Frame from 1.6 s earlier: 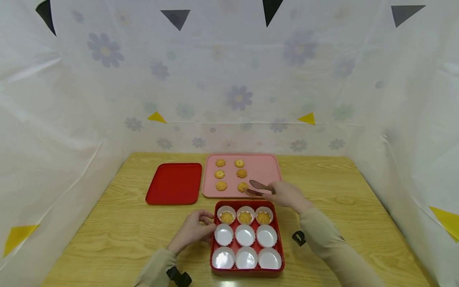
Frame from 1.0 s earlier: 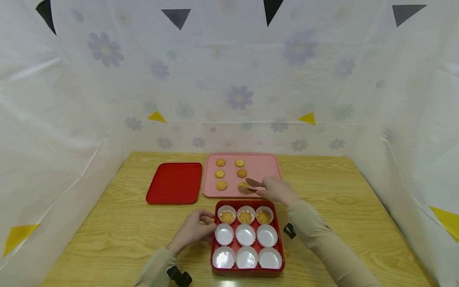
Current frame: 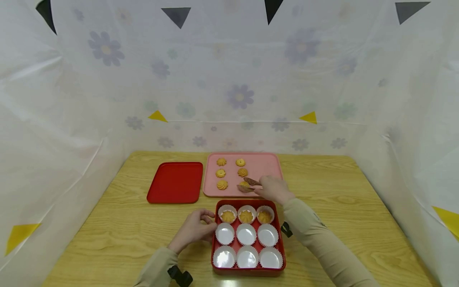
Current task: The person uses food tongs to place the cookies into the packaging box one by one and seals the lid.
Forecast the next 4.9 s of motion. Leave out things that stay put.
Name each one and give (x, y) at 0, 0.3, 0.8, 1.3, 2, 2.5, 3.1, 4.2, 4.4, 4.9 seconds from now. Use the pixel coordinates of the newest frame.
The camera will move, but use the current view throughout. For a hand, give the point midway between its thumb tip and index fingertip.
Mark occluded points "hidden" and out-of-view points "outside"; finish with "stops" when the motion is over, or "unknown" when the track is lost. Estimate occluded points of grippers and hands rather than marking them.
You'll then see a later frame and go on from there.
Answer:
metal food tongs: (255, 187) (255, 187) (255, 187) (256, 185) (258, 184) (254, 189) (249, 213) (240, 223) stops
golden swirl cookie: (245, 184) (245, 184) (245, 184) (245, 182) (243, 180) (236, 185) (229, 217) (226, 230) (226, 230) (226, 236)
right hand: (261, 191) (261, 191) (262, 191) (262, 191) (263, 191) (258, 194) (256, 216) (248, 223) stops

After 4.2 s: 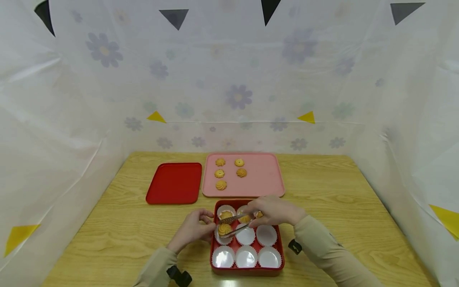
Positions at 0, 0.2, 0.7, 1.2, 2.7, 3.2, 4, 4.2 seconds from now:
metal food tongs: (239, 222) (239, 223) (239, 224) (241, 220) (261, 179) (260, 179) (253, 173) (252, 173)
right hand: (247, 223) (246, 223) (246, 223) (250, 221) (265, 189) (267, 186) (254, 177) (252, 177)

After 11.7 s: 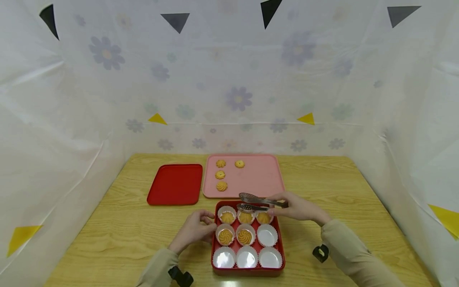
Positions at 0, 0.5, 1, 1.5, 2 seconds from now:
metal food tongs: (263, 203) (263, 192) (259, 181) (252, 169) hidden
right hand: (267, 209) (268, 198) (265, 189) (257, 174) unknown

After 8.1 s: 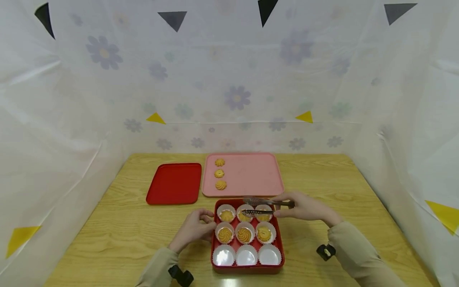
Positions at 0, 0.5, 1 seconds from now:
metal food tongs: (268, 207) (257, 195) hidden
right hand: (274, 210) (261, 200) unknown

